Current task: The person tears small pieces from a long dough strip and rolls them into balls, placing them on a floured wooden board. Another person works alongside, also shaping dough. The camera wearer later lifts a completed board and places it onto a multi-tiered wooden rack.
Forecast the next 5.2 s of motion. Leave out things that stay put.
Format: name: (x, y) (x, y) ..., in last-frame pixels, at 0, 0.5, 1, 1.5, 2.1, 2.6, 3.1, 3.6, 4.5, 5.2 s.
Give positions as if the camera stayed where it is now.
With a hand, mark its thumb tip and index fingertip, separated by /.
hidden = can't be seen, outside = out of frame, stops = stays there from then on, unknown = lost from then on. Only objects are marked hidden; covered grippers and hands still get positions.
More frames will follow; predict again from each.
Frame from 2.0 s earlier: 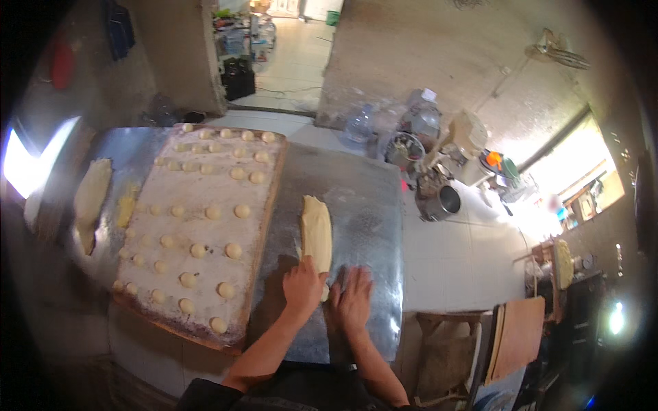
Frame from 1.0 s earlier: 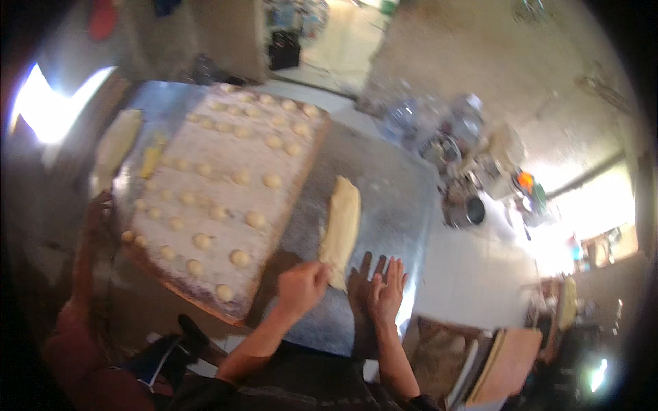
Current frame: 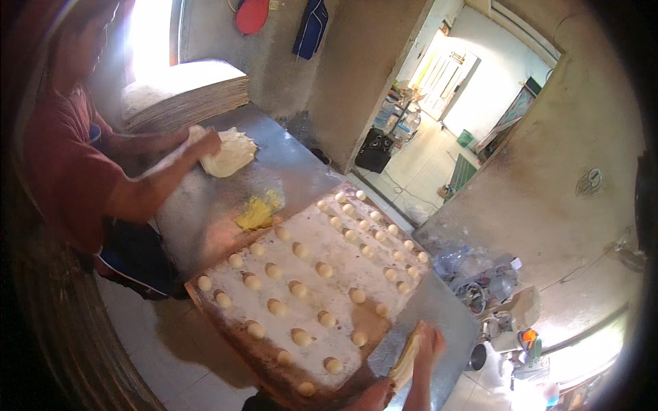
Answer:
long dough strip: (407, 359) (421, 363) (419, 365) (415, 360) (416, 359) (418, 370) (420, 361) stops
small dough ball: hidden hidden hidden hidden hidden hidden hidden (403, 407) (366, 250) hidden
left hand: (395, 393)/(397, 382) outside/(425, 407) (400, 407)/(398, 403) (381, 374)/(379, 381) (395, 394)/(401, 389) (373, 402)/(380, 403) outside outside (219, 277)/(214, 271) (211, 250)/(224, 275)
right hand: (423, 330)/(416, 333) (393, 406)/outside outside (400, 396)/(391, 395) (389, 409)/(407, 400) outside/(395, 406) (397, 396)/(415, 385) (412, 409)/(420, 404) (371, 252)/(373, 252) (379, 384)/(361, 376)

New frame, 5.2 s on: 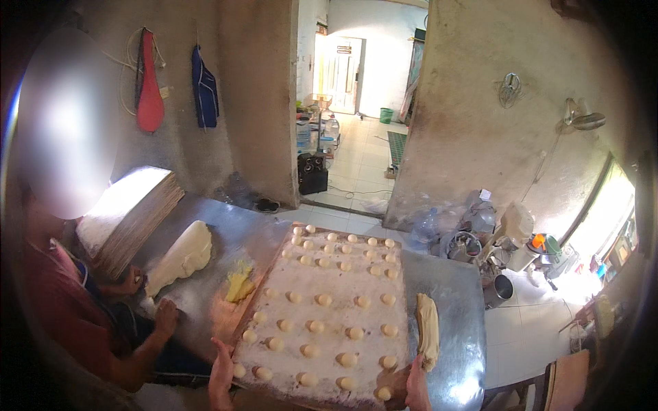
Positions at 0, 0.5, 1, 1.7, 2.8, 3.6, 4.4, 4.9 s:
floured wooden board with rows of dough balls: (324, 313) (328, 332) (405, 371) (522, 378) outside hidden hidden hidden
left hand: (216, 337)/(239, 351) outside outside (600, 355)/(586, 359) unknown
right hand: (415, 359)/(398, 363) (444, 354)/(438, 350) (488, 283)/(474, 294) (527, 262)/(515, 273) unknown

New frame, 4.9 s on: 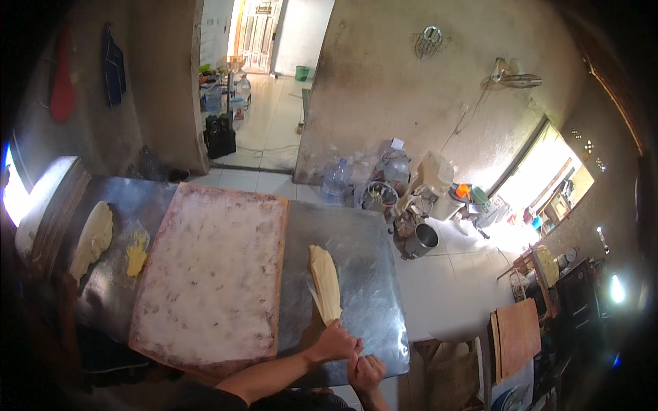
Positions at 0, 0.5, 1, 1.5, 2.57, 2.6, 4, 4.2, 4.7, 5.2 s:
small dough ball: hidden hidden hidden hidden (334, 335) (330, 351) (248, 372) stops
left hand: (358, 339)/(344, 343) (335, 333)/(344, 327) (326, 320)/(329, 318) (319, 337)/(325, 338) (341, 324)/(338, 314) (341, 326)/(338, 315) (350, 337)/(353, 328) (356, 344)/(352, 333) (337, 314)/(332, 318) (328, 317)/(312, 312)
right hand: (355, 354)/(354, 361) (346, 339)/(359, 325) (356, 325)/(375, 308) (348, 333)/(362, 314) (318, 341)/(323, 321) (300, 356)/(300, 338) (351, 323)/(358, 311) (362, 359)/(360, 353) (350, 353)/(350, 353) (355, 334)/(367, 318)

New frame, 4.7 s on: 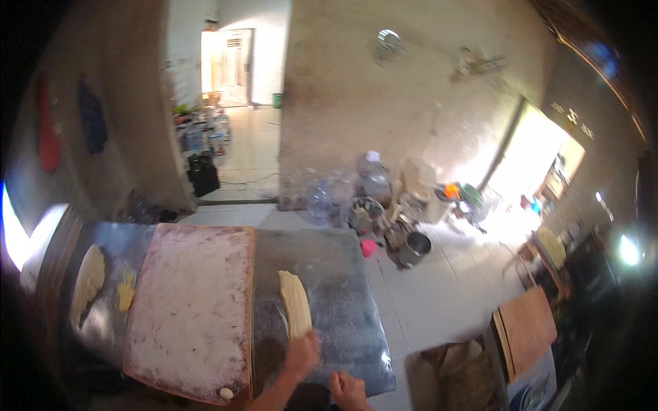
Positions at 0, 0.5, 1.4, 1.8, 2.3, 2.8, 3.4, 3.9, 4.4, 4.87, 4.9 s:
small dough ball: hidden hidden (350, 350) (304, 356) (227, 356) stops
small dough ball: hidden hidden hidden hidden hidden hidden hidden hidden (350, 354) (305, 298) (303, 295)
left hand: (316, 335)/(313, 339) (310, 339)/(294, 335) (315, 349)/(304, 340) (318, 341)/(312, 334) (329, 370)/(328, 356) (334, 349)/(328, 356) (297, 351)/(299, 350) (290, 357)/(293, 356) (321, 345)/(309, 333) (314, 347)/(311, 339) (315, 350)/(312, 341)
right hand: (336, 374)/(337, 373) (341, 354)/(352, 337) (348, 352)/(358, 345) (259, 376)/(259, 359) (328, 334)/(315, 338) (337, 384)/(343, 389) (334, 356)/(346, 337) (344, 356)/(352, 338) (352, 351)/(365, 333) (276, 311)/(278, 292) (262, 315)/(262, 297)

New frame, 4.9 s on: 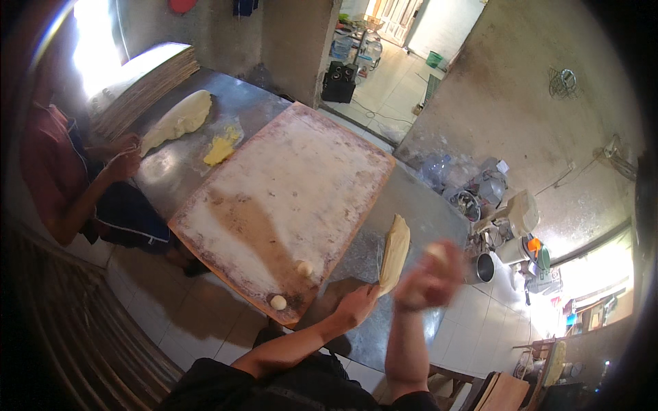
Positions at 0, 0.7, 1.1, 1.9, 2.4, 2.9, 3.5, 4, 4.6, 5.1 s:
small dough ball: (436, 253) (323, 245) stops
small dough ball: hidden hidden hidden hidden hidden hidden hidden (400, 314) (429, 249) hidden
left hand: (373, 301)/(375, 292) (397, 326)/(396, 319) (387, 311)/(382, 308) (395, 333)/(389, 328) (382, 287)/(369, 287) (372, 299)/(371, 295) (362, 306)/(358, 304) (357, 303)/(353, 296) (368, 296)/(371, 289) (375, 290)/(379, 281)
right hand: (383, 250)/(396, 234) (383, 314)/(376, 314) (387, 338)/(393, 331) (408, 333)/(407, 330) (378, 335)/(392, 323) (380, 308)/(396, 299) (390, 307)/(405, 297) (412, 325)/(420, 321) (435, 253)/(427, 246) (382, 276)/(366, 275)

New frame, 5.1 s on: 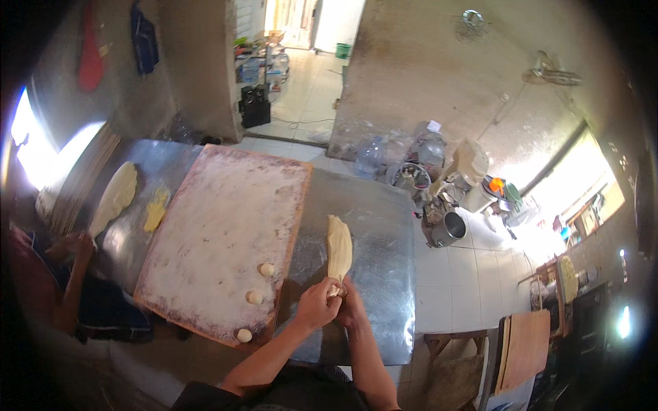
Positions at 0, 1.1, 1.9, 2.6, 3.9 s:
small dough ball: hidden hidden hidden (371, 303) (274, 242)
left hand: (335, 295)/(336, 285) (322, 317)/(335, 295) (313, 303)/(318, 299) (340, 300)/(330, 284) (369, 316)/(363, 316)
right hand: (344, 278)/(327, 282) (356, 312)/(367, 293) (362, 310)/(377, 291) (385, 308)/(391, 302) (357, 316)/(358, 320)

